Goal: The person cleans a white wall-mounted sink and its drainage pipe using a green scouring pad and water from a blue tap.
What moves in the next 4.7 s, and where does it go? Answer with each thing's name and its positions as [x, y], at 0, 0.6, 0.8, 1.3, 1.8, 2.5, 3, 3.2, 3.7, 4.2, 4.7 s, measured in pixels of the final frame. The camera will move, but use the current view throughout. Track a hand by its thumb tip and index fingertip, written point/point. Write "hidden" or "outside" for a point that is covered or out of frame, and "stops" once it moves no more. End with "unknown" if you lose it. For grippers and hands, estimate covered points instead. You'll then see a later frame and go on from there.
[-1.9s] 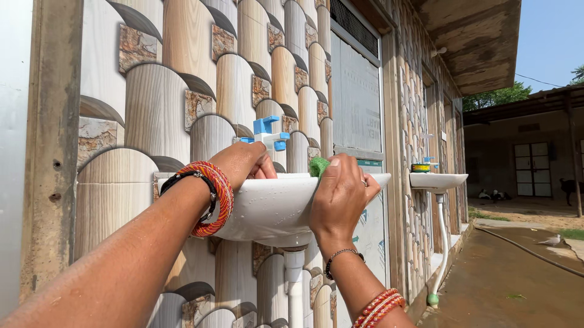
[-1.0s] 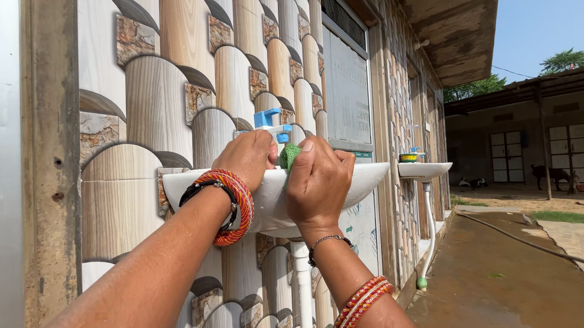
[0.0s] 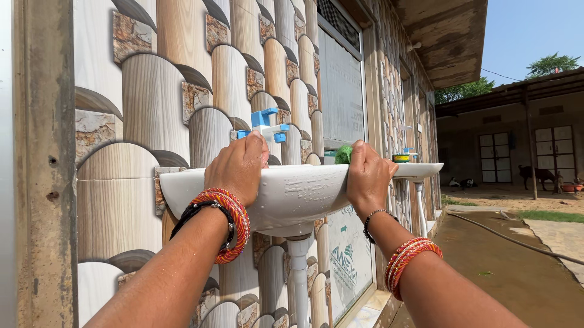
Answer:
green scouring pad: [344, 155] [339, 149] [328, 148] [341, 148] [269, 152] [258, 147] [341, 150] [262, 143] [353, 147] [311, 149] [271, 150]
left hand: [257, 141]/[259, 159] [259, 141]/[261, 146] [260, 148]/[259, 147] [252, 134]/[253, 155] [255, 147]/[255, 151] [239, 136]/[249, 162] [236, 135]/[248, 165] [238, 136]/[247, 158] [233, 130]/[248, 164] [232, 131]/[249, 163] [227, 147]/[241, 167]
right hand: [361, 139]/[352, 158] [360, 137]/[347, 149] [345, 136]/[337, 157] [360, 138]/[348, 149] [287, 143]/[283, 155] [273, 138]/[274, 156] [359, 136]/[347, 147] [278, 138]/[283, 155] [373, 133]/[362, 146] [331, 143]/[323, 151] [280, 150]/[283, 151]

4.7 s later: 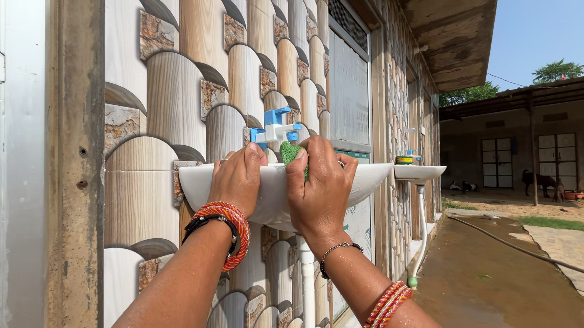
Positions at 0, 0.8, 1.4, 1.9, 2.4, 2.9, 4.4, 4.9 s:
green scouring pad: [292, 155] [224, 174] [372, 157] [347, 216] [328, 220] [306, 226] [319, 263] [313, 318]
left hand: [248, 150]/[258, 170] [195, 156]/[200, 139] [371, 170]/[347, 172] [378, 175]/[354, 166] [371, 173]/[366, 166] [329, 170]/[301, 159] [324, 194]/[286, 169] unknown
right hand: [300, 155]/[302, 156] [234, 180]/[243, 169] [384, 155]/[375, 162] [357, 196]/[345, 189] [315, 239]/[323, 225] [310, 238]/[315, 222] [321, 253]/[335, 242] [300, 306]/[315, 305]

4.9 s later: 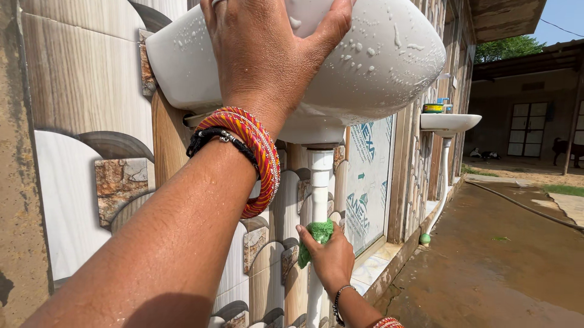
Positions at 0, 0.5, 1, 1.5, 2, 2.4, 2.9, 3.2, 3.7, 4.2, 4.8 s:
green scouring pad: [317, 236] [319, 216] [314, 183] [303, 178] [320, 161] [324, 171] [315, 192] [313, 242] [301, 219] [316, 189] [321, 204]
right hand: [301, 221]/[320, 223] [300, 205]/[323, 209] [303, 156]/[299, 166] [298, 158]/[311, 168] [303, 164]/[320, 166] [306, 180]/[302, 179] [302, 194]/[312, 197] [300, 241]/[308, 235] [298, 202]/[302, 209] [294, 184]/[304, 201] [299, 203]/[314, 218]

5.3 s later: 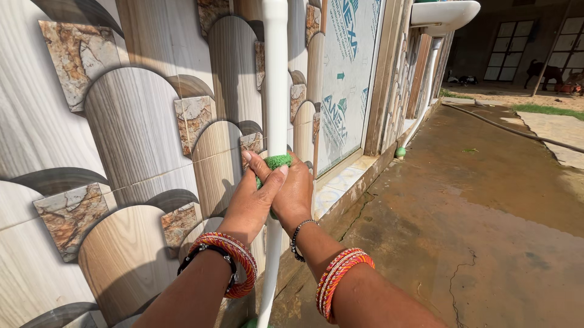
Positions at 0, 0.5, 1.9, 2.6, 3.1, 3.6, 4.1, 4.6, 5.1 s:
green scouring pad: [277, 163] [279, 157] [256, 252] outside [249, 327] outside outside [241, 319] [245, 282]
left hand: [284, 168]/[273, 160] [271, 177]/[276, 146] [248, 254]/[246, 226] outside [237, 327]/[244, 291] outside/[219, 324] outside outside/[236, 319] [221, 321]/[226, 288]
right hand: [246, 158]/[270, 172] [286, 146]/[288, 127] [269, 259]/[273, 235] outside outside/[254, 299] [250, 319]/[259, 296] outside outside/[257, 307] [249, 312]/[256, 279]

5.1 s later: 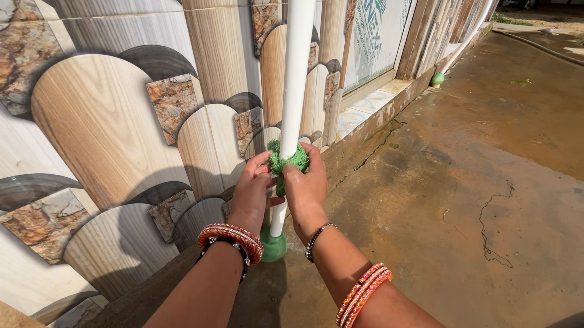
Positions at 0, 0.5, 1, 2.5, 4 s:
green scouring pad: [287, 160] [298, 152] outside hidden hidden
left hand: [269, 183]/[271, 165] [288, 162]/[287, 142] [315, 20]/outside unknown
right hand: [290, 179]/[296, 159] [305, 159]/[302, 142] [336, 8]/outside unknown

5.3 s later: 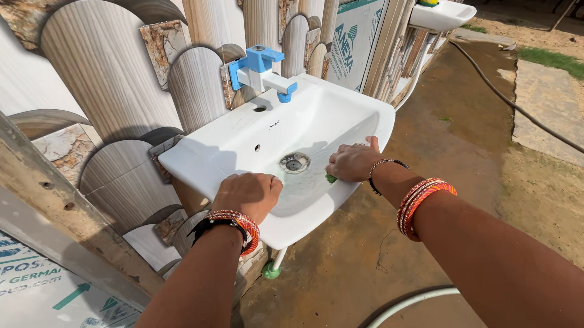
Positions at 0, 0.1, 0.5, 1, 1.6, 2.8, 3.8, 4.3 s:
green scouring pad: [331, 178] [312, 193] [331, 157] [289, 200] [293, 175] [268, 165] [284, 110] [344, 100]
left hand: [276, 179]/[267, 196] [270, 171]/[262, 189] [260, 163]/[254, 196] [256, 154]/[251, 186] [248, 166]/[240, 187] [277, 174]/[271, 192] [283, 189]/[279, 205] [323, 144]/[319, 158]
right hand: [325, 172]/[327, 174] [308, 185]/[310, 187] [333, 169]/[329, 175] [301, 200]/[289, 205] [305, 185]/[281, 171] [291, 172]/[261, 160] [308, 119]/[294, 118] [356, 102]/[344, 101]

